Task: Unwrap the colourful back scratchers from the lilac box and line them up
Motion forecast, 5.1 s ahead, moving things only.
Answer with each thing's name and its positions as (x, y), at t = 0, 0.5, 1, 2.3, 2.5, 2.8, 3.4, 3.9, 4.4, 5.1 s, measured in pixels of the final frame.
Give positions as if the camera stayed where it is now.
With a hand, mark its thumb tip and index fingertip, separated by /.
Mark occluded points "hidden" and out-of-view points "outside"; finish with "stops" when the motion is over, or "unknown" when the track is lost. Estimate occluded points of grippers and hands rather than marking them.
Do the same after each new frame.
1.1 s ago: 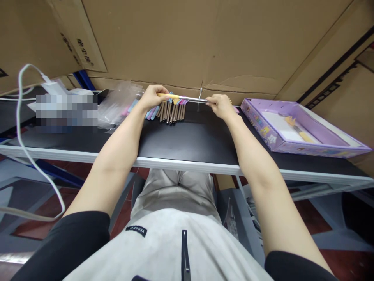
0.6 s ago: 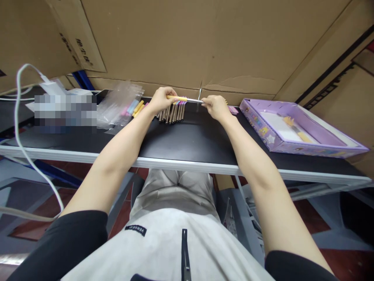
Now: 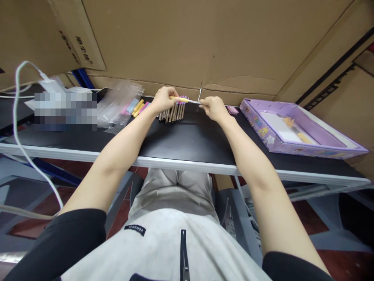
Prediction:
yellow back scratcher: (195, 102) (198, 103) (199, 111) (198, 114) (198, 114) (198, 114) (198, 114) (199, 114) (200, 115) (204, 108)
left hand: (178, 101)/(177, 101) (189, 106)/(185, 110) (191, 111)/(189, 116) (168, 109)/(169, 111) (168, 109)/(169, 110) (168, 109)/(168, 110) (167, 108)/(167, 110) (167, 108)/(168, 110) (168, 108)/(168, 110) (179, 101)/(178, 102)
right hand: (201, 106)/(199, 109) (200, 105)/(197, 106) (200, 111)/(193, 111) (209, 116)/(206, 115) (209, 117)/(206, 116) (209, 117)/(206, 116) (202, 115)/(193, 110) (202, 116)/(196, 116) (204, 116)/(198, 116) (205, 109)/(198, 109)

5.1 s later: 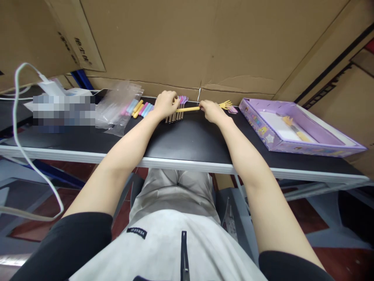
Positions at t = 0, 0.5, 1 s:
yellow back scratcher: (203, 108) (197, 104) (194, 97)
left hand: (179, 101)/(177, 102) (185, 108)/(186, 109) (181, 104)/(181, 105)
right hand: (204, 109)/(198, 109) (193, 106)/(187, 105) (212, 89)/(214, 91)

